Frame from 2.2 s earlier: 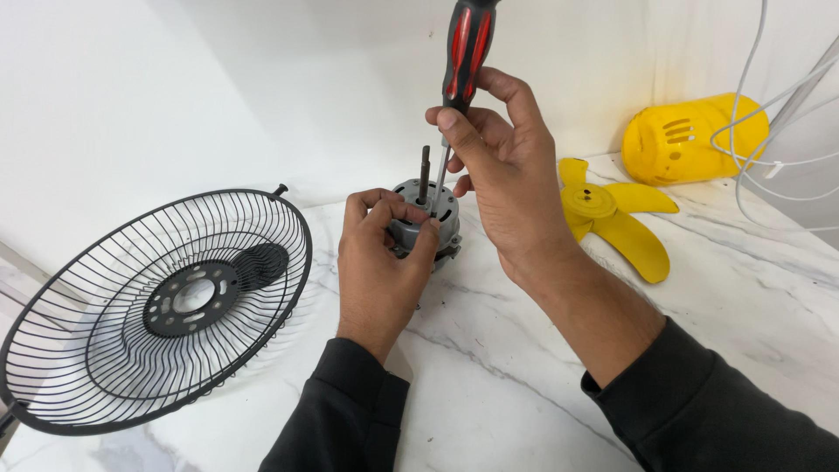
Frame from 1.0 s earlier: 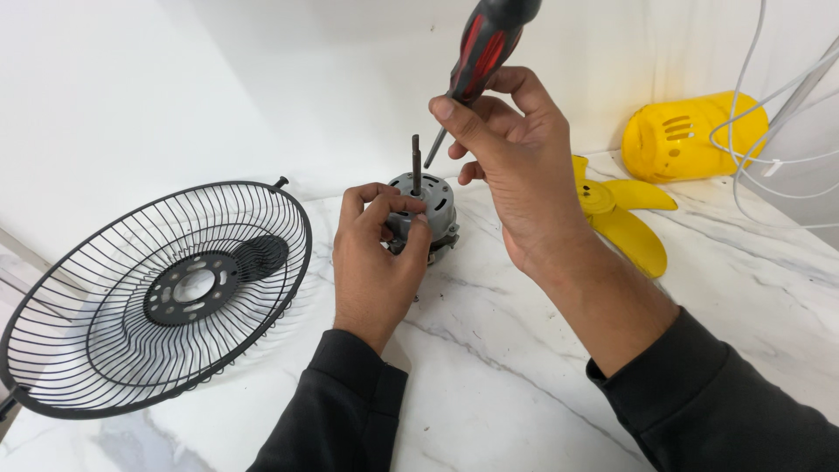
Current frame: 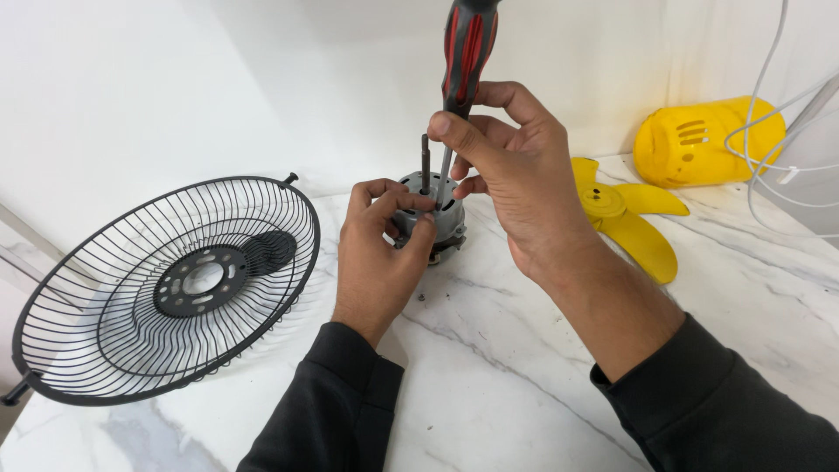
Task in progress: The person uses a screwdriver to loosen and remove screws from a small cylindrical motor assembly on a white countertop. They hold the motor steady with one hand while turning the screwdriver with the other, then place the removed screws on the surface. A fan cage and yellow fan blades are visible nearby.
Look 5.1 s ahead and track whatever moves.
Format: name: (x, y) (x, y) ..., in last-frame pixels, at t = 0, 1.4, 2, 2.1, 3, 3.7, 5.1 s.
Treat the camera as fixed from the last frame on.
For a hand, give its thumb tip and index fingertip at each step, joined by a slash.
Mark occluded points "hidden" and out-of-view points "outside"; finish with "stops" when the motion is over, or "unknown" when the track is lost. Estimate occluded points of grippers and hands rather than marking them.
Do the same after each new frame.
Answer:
red and black screwdriver: (460, 92) (458, 81) (453, 84) (452, 86) (531, 86) (507, 66) (450, 74)
right hand: (433, 127)/(450, 104) (436, 119)/(447, 104) (434, 121)/(440, 109) (436, 118)/(446, 94) (510, 101)/(520, 106) (486, 87)/(491, 84) (422, 112)/(442, 99)

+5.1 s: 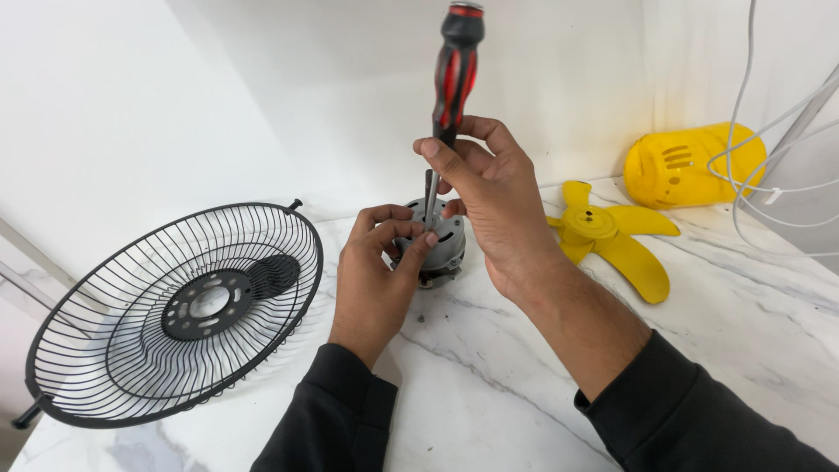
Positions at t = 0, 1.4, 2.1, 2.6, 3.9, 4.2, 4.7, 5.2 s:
red and black screwdriver: (448, 111) (446, 119) (463, 119) (471, 119) (475, 120) (482, 119) (488, 120) (474, 118)
left hand: (433, 238)/(425, 236) (460, 234)/(447, 234) (460, 234)/(449, 234) (462, 234)/(448, 237) (460, 236)/(450, 234) (462, 235)/(454, 233) (467, 236)/(455, 234) (455, 245)/(445, 230)
right hand: (422, 147)/(441, 133) (445, 150)/(450, 142) (475, 137)/(465, 142) (466, 144)/(460, 143) (467, 143)/(474, 131) (468, 139)/(473, 137) (464, 143)/(469, 128) (461, 150)/(470, 130)

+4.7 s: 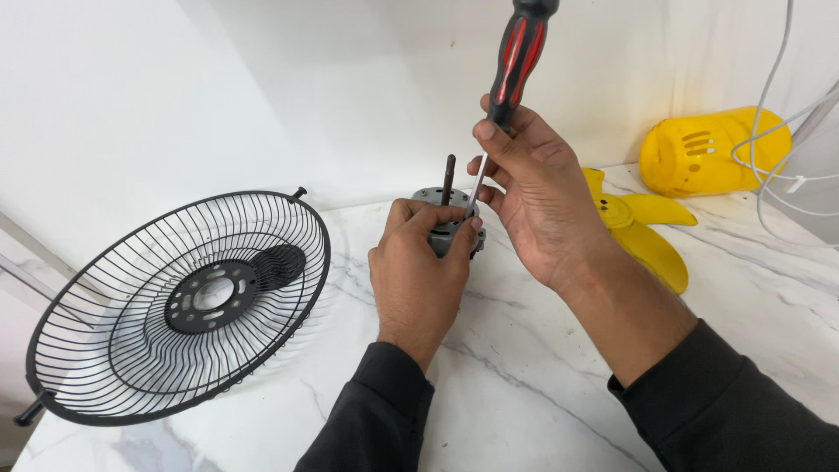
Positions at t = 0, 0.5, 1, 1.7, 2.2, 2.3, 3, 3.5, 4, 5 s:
red and black screwdriver: (503, 102) (488, 100) (497, 100) (504, 100) (508, 98) (502, 100) (475, 107) (481, 107) (500, 95) (489, 99)
left hand: (477, 225)/(464, 223) (464, 235)/(453, 219) (461, 233)/(451, 222) (461, 235)/(445, 227) (447, 233)/(444, 226) (448, 235)/(445, 224) (459, 239)/(454, 230) (465, 234)/(455, 227) (466, 235)/(451, 220) (474, 245)/(450, 235)
right hand: (478, 126)/(481, 111) (475, 134)/(483, 114) (488, 127)/(494, 110) (495, 125)/(502, 110) (496, 124)/(503, 107) (491, 124)/(499, 108) (469, 135)/(466, 120) (465, 130)/(475, 102) (496, 114)/(497, 96) (487, 118)/(487, 102)

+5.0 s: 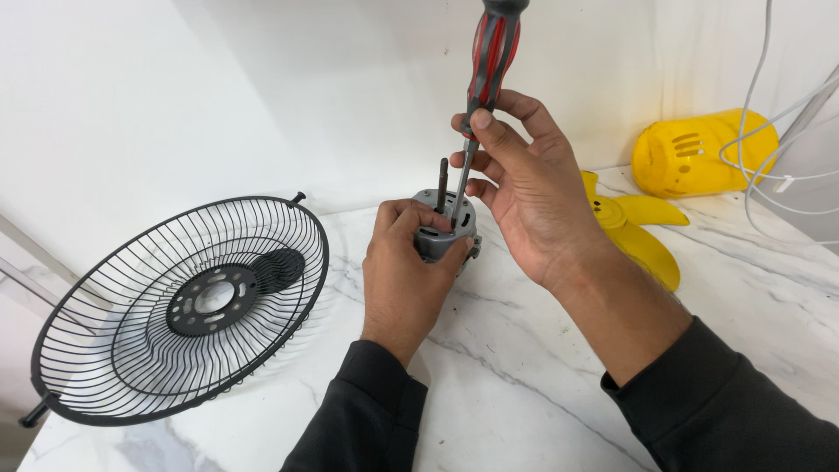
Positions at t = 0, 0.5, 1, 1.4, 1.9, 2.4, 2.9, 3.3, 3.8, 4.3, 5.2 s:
red and black screwdriver: (481, 100) (484, 99) (498, 120) (500, 172) (506, 185) (498, 190) (497, 187) (494, 190) (500, 189) (501, 191) (512, 206)
left hand: (470, 245)/(445, 235) (458, 236)/(449, 224) (448, 235)/(443, 232) (453, 232)/(442, 237) (442, 234)/(446, 228) (446, 243)/(445, 228) (443, 240)/(434, 234) (439, 239)/(435, 238) (436, 230)/(425, 229) (420, 235)/(420, 229) (415, 224)/(410, 224)
right hand: (479, 119)/(480, 102) (482, 119)/(485, 100) (501, 127)/(495, 125) (512, 165)/(494, 179) (513, 177)/(506, 191) (509, 180)/(499, 194) (509, 180)/(491, 195) (505, 181)/(495, 196) (511, 182)/(494, 195) (510, 182)/(501, 194) (504, 183)/(498, 191)

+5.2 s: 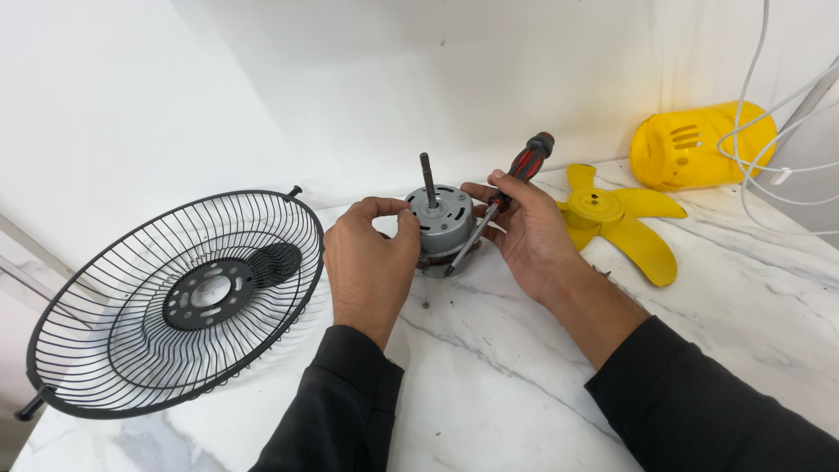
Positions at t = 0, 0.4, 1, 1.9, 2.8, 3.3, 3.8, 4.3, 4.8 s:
red and black screwdriver: (506, 194) (506, 197) (505, 204) (518, 198) (492, 220) stops
right hand: (497, 171)/(492, 180) (503, 167)/(480, 177) (499, 174)/(471, 181) (516, 170)/(490, 183) (471, 191)/(466, 206) (474, 188)/(513, 167) (473, 193)/(499, 168) (472, 194)/(493, 165) (472, 195)/(493, 170)

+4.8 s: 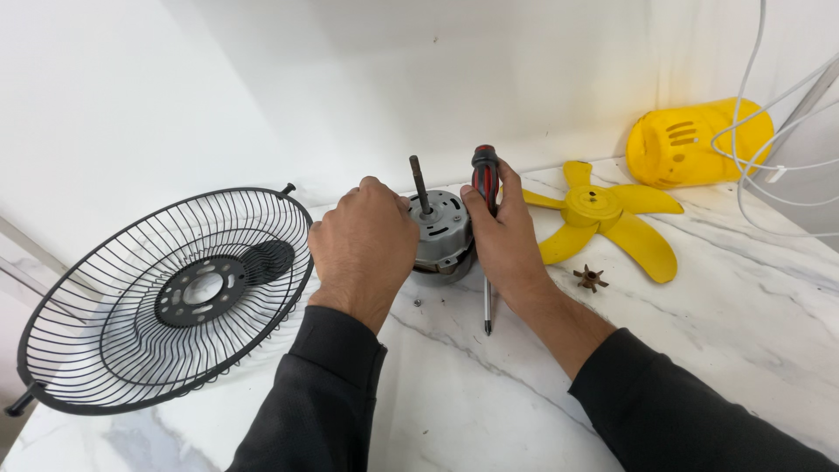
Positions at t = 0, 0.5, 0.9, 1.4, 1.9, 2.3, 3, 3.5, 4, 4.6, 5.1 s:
gray cylindrical fan motor: (437, 232) (436, 233) (437, 233) (433, 233) (435, 235) (433, 236) (433, 238) (431, 239) (429, 240) (429, 245) (427, 247)
left hand: (397, 203)/(388, 221) (397, 204)/(388, 210) (404, 198)/(389, 209) (411, 204)/(401, 208) (416, 197)/(408, 203) (418, 200)/(408, 205) (411, 206)/(401, 212) (396, 205)/(398, 205) (397, 211)/(394, 216) (406, 212)/(387, 225) (403, 210)/(388, 221)

